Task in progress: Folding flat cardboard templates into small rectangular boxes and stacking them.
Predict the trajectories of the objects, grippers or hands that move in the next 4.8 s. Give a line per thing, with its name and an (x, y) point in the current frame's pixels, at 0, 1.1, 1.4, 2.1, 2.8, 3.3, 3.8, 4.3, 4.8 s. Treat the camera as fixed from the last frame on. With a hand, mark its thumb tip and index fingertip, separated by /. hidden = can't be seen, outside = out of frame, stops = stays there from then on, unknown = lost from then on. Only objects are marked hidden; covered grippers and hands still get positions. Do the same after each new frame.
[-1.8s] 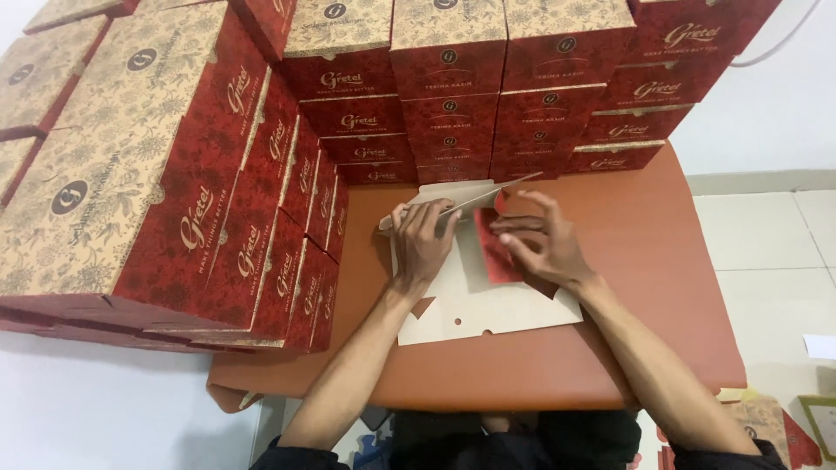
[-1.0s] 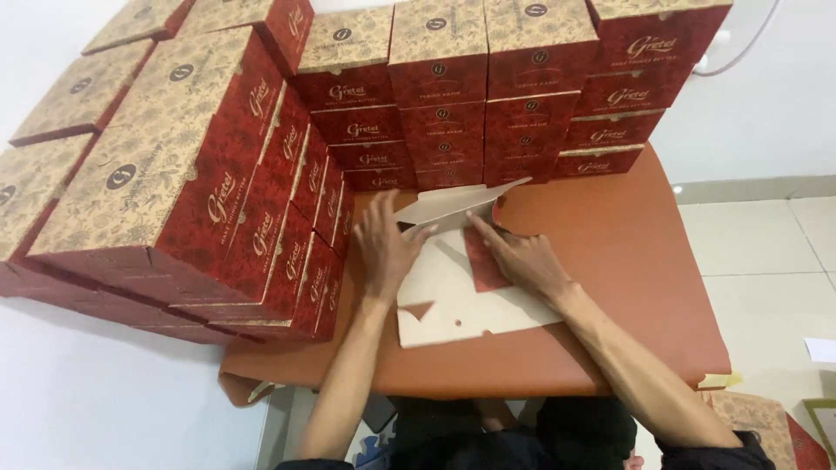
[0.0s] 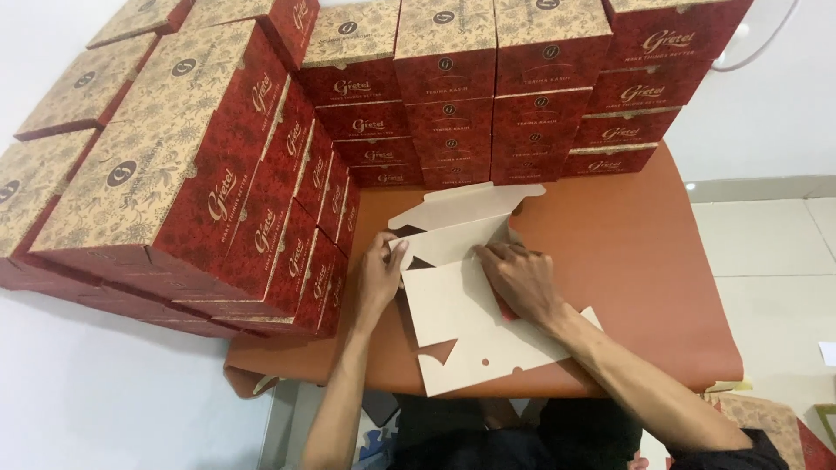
red and tan folding cardboard box: (473, 287) (477, 275) (483, 270) (474, 271) (470, 272) (463, 271) (477, 275) (474, 275) (472, 268)
left hand: (401, 243)/(397, 244) (493, 332)/(466, 284) (432, 299)/(425, 267) (465, 348)/(450, 322) (471, 354)/(455, 315) (431, 348)/(440, 310) (452, 350)/(436, 305) (434, 334)/(430, 318) (472, 322)/(479, 288)
right hand: (488, 258)/(478, 250) (494, 272)/(472, 259) (502, 245)/(503, 236) (499, 266)/(496, 254) (546, 348)/(563, 305) (503, 355)/(479, 318) (503, 386)/(511, 296) (527, 335)/(537, 316) (519, 304)/(520, 290)

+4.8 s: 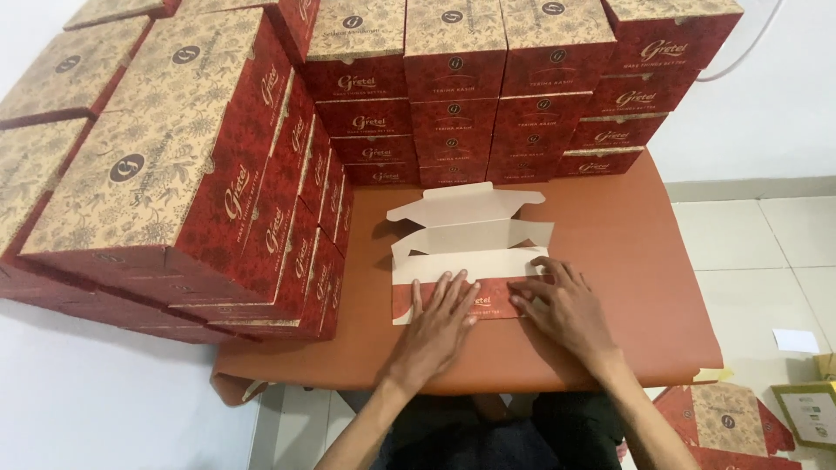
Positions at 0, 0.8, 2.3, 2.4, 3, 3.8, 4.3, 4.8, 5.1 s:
red and tan folding cardboard box: (470, 265) (510, 276) (504, 256) (502, 254) (505, 253) (492, 247) (465, 275) (480, 271) (490, 272)
left hand: (473, 320)/(479, 285) (450, 341)/(485, 340) (464, 298)/(468, 296) (464, 300)/(467, 295) (471, 294)/(472, 283) (471, 304)/(471, 283) (493, 347)/(489, 328) (476, 338)/(479, 334) (470, 357)/(474, 303)
right hand: (517, 300)/(516, 286) (559, 338)/(580, 314) (477, 305)/(478, 296) (479, 313)/(480, 294) (555, 317)/(553, 308) (493, 294)/(499, 291) (509, 321)/(511, 317) (491, 353)/(490, 320) (534, 365)/(531, 348)

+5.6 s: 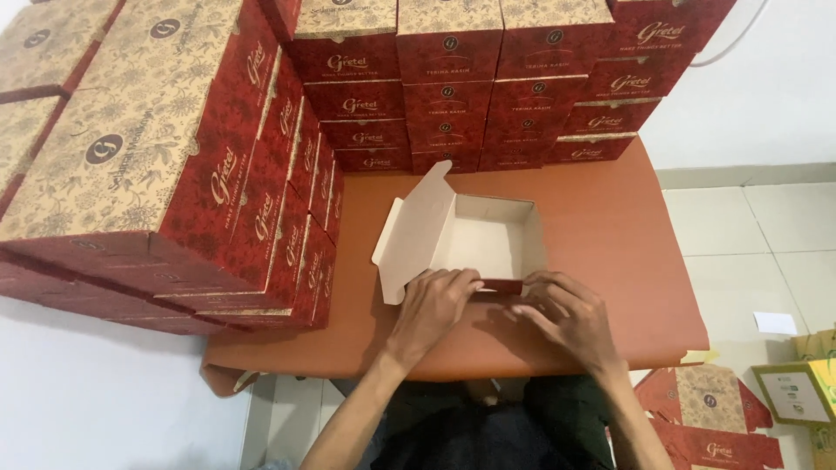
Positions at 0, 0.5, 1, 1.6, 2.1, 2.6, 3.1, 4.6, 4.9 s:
red and tan folding cardboard box: (473, 244) (475, 239) (471, 240) (472, 238) (474, 235) (483, 277) (483, 263) stops
left hand: (480, 287)/(479, 280) (476, 275)/(483, 258) (431, 296)/(437, 292) (463, 273)/(466, 262) (470, 280)/(459, 277) (420, 279)/(429, 270) (405, 232)/(401, 208) (447, 290)/(436, 240) (438, 295)/(434, 240)
right hand: (518, 304)/(527, 299) (496, 279)/(515, 270) (490, 279)/(505, 274) (487, 284)/(512, 283) (489, 282)/(494, 280) (580, 248)/(558, 235) (566, 222)/(573, 203) (520, 276)/(536, 246) (519, 282)/(538, 251)

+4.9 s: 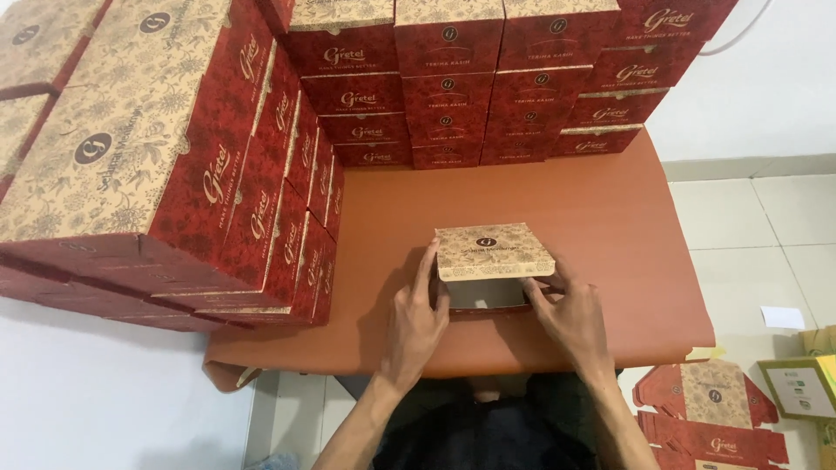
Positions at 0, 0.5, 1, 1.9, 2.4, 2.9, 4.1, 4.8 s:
red and tan folding cardboard box: (489, 264) (489, 266) (488, 265) (487, 266) (487, 268) (494, 251) (497, 234) (499, 235)
left hand: (440, 295)/(435, 240) (438, 291)/(428, 223) (442, 294)/(425, 230) (443, 301)/(429, 236) (454, 301)/(455, 265) (467, 310)/(456, 257) (462, 259)/(459, 247) (460, 256)/(460, 248)
right hand: (521, 281)/(541, 250) (537, 289)/(548, 222) (528, 294)/(524, 229) (538, 314)/(518, 234) (514, 302)/(502, 276) (534, 283)/(527, 262) (476, 281)/(490, 285) (465, 273)/(501, 262)

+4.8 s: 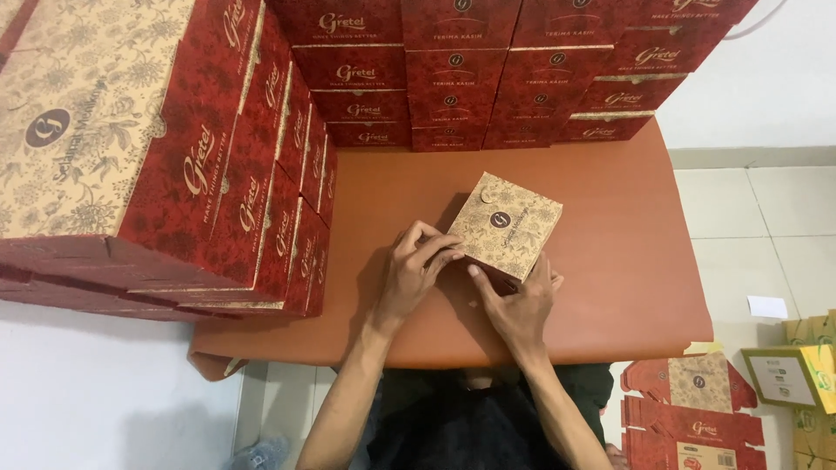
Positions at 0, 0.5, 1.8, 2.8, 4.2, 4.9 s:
left hand: (463, 252)/(462, 243) (468, 255)/(466, 245) (466, 257)/(469, 252) (478, 277)/(482, 253) (471, 268)/(475, 239) (470, 267)/(474, 240)
right hand: (466, 268)/(505, 259) (473, 269)/(494, 284) (472, 276)/(503, 281) (486, 267)/(514, 300) (487, 262)/(524, 275) (503, 275)/(527, 279)

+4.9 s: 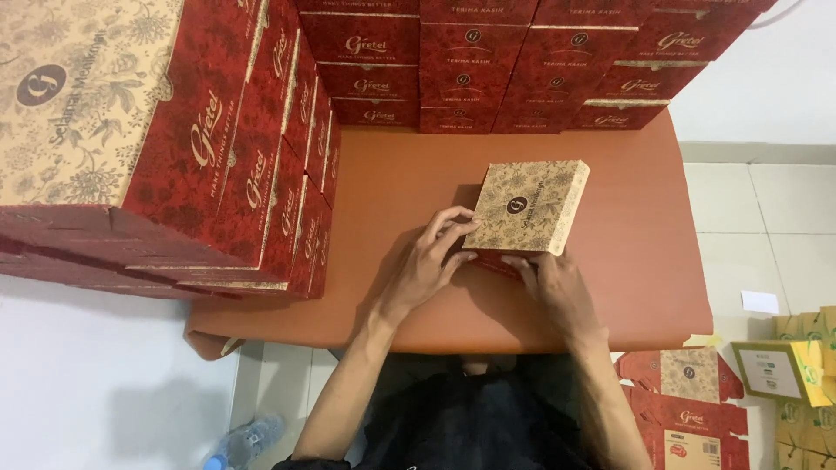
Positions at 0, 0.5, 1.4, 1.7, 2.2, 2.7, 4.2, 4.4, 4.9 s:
red and tan folding cardboard box: (524, 214) (523, 214) (522, 215) (523, 218) (514, 216) (500, 216) (487, 188) (490, 187) (500, 196)
left hand: (475, 253)/(481, 226) (474, 255)/(480, 228) (467, 257)/(479, 229) (468, 257)/(479, 228) (455, 235)/(468, 225) (475, 265)/(474, 231) (473, 243)/(460, 235) (458, 246)/(453, 230) (480, 248)/(484, 248)
right hand: (507, 263)/(531, 267) (509, 261)/(530, 267) (496, 266)/(519, 267) (488, 263)/(519, 267) (507, 278)/(525, 262) (510, 269)/(513, 258) (514, 223)/(501, 218) (517, 223)/(504, 217) (487, 245)/(489, 221)

